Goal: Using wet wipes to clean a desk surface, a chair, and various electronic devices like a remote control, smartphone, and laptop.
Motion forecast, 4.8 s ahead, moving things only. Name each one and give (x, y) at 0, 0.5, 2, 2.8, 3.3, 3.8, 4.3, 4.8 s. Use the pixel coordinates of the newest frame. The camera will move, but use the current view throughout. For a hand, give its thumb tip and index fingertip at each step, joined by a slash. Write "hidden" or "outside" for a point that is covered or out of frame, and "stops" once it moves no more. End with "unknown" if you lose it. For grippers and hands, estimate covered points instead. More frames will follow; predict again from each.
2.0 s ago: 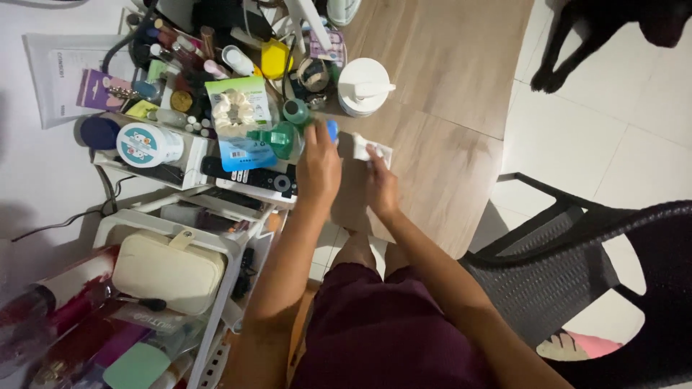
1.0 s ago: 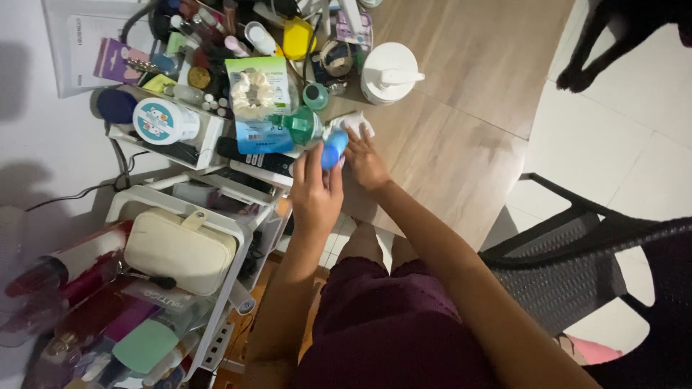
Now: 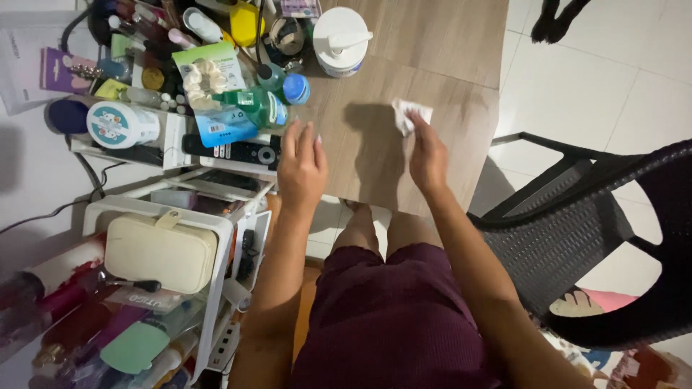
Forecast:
small folded white wet wipe: (410, 115) (326, 172) (382, 147) (468, 131) (422, 186) (435, 208) (489, 211) (560, 275)
left hand: (317, 138)/(308, 124) (319, 175)/(317, 168) (382, 165)/(387, 149) (469, 148)/(482, 135) (426, 201)/(434, 186) (431, 221)/(443, 212) (468, 221)/(479, 194) (550, 263)/(564, 270)
right hand: (419, 136)/(408, 116) (325, 191)/(317, 183) (414, 187)/(403, 178) (509, 230)/(505, 218) (541, 238)/(535, 227) (516, 236)/(510, 223) (525, 225)/(516, 209) (588, 276)/(581, 259)

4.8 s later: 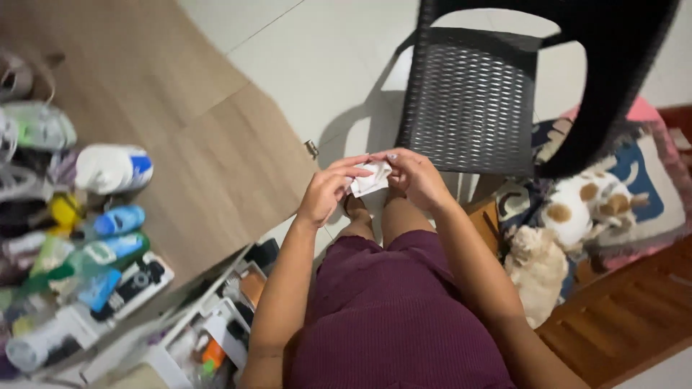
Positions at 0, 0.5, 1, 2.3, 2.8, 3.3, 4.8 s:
small folded white wet wipe: (370, 178) (442, 134) (447, 79) outside (438, 10) outside hidden
black woven plastic armchair: (519, 81) (519, 81) (501, 45) outside outside outside outside
left hand: (353, 178)/(369, 171) (438, 136)/(435, 121) (446, 81)/(435, 82) outside (435, 13)/outside outside outside
right hand: (387, 159)/(375, 151) (495, 133)/(494, 118) (606, 112)/(631, 98) (520, 42)/(531, 47) outside outside outside

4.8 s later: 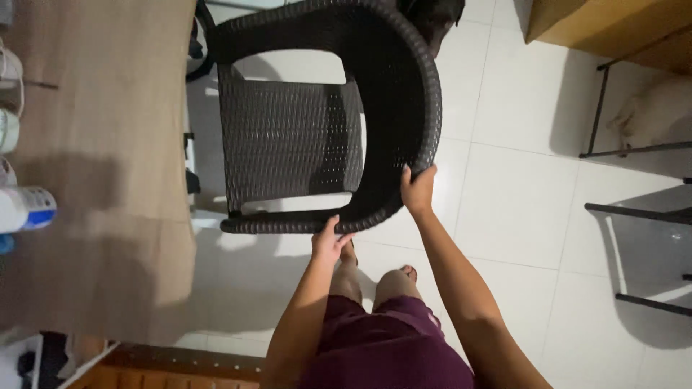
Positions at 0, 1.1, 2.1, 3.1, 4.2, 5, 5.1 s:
small folded white wet wipe: hidden hidden (114, 76) outside outside outside outside
black woven plastic armchair: (330, 121) (272, 44) (270, 4) stops
left hand: (336, 211)/(332, 218) (239, 148)/(245, 168) (121, 88)/(120, 81) outside (109, 4)/outside (44, 4)/outside outside
right hand: (409, 163)/(425, 159) (310, 118)/(337, 119) (165, 31)/(173, 37) outside (170, 57)/(180, 68) (95, 17)/outside (95, 25)/(94, 13)

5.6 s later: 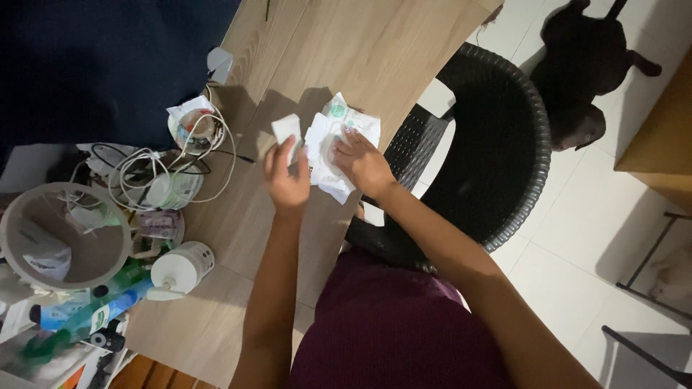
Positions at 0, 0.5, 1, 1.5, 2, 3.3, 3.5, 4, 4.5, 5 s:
small folded white wet wipe: (287, 131) (280, 161) (275, 165) stops
large unfolded white wet wipe: hidden hidden hidden hidden (332, 133) (329, 140) (336, 150) (321, 158) (305, 198) (302, 214)
left hand: (299, 149)/(294, 139) (285, 173)/(284, 166) (328, 161)/(336, 153) (339, 148)/(337, 147) (339, 143)/(338, 144) (331, 150)/(332, 148) (317, 157)/(317, 155) (289, 171)/(287, 170) (278, 187)/(275, 188) (296, 201)/(294, 197)
right hand: (329, 159)/(328, 149) (334, 163)/(335, 155) (352, 129)/(348, 121) (363, 129)/(352, 121) (364, 129)/(355, 121) (361, 135)/(354, 122) (360, 135)/(354, 123) (363, 137)/(356, 124) (356, 142)/(347, 131) (342, 153)/(330, 146)

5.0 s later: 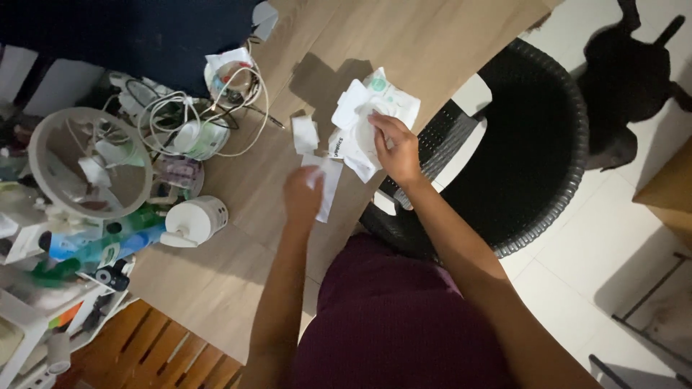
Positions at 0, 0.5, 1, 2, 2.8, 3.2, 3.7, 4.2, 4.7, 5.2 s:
small folded white wet wipe: (305, 134) (305, 134) (305, 134) (305, 134) (305, 134) (305, 134) (303, 130) (354, 221) (310, 370) outside
white wet wipes pack with teal label: (374, 122) (375, 122) (374, 121) (370, 112) (306, 11) (298, 10) (301, 21) stops
left hand: (319, 172)/(317, 168) (334, 154)/(322, 140) (384, 138)/(385, 123) (368, 146)/(355, 118) (301, 26)/outside (294, 50)/(287, 25) (309, 141)/(297, 127) (347, 227)/(341, 207) (309, 374)/(299, 362) outside
right hand: (378, 128)/(368, 117) (367, 151)/(358, 133) (408, 144)/(419, 121) (377, 117)/(391, 120) (316, 21)/(334, 28) (323, 41)/(332, 43) (313, 132)/(313, 124) (356, 212)/(357, 193) (321, 354)/(313, 345) outside

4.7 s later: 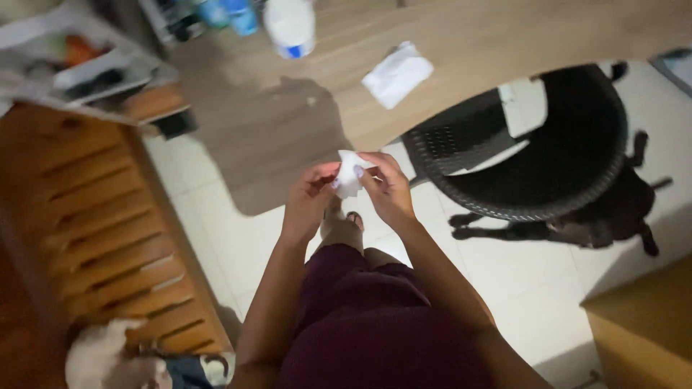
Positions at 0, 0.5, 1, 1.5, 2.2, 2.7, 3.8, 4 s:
small folded white wet wipe: (349, 173) (169, 202) (77, 156) (118, 110) (226, 97) hidden hidden hidden
left hand: (337, 185)/(337, 167) (164, 210)/(147, 194) (65, 156)/(64, 149) (106, 106)/(113, 106) (201, 111)/(204, 107) (204, 115)/(209, 110) (144, 91)/(156, 89) (234, 106)/(241, 104)
right hand: (359, 174)/(361, 157) (186, 205)/(183, 190) (106, 163)/(101, 154) (128, 116)/(132, 112) (229, 96)/(230, 93) (235, 101)/(234, 91) (194, 105)/(192, 95) (297, 132)/(299, 122)

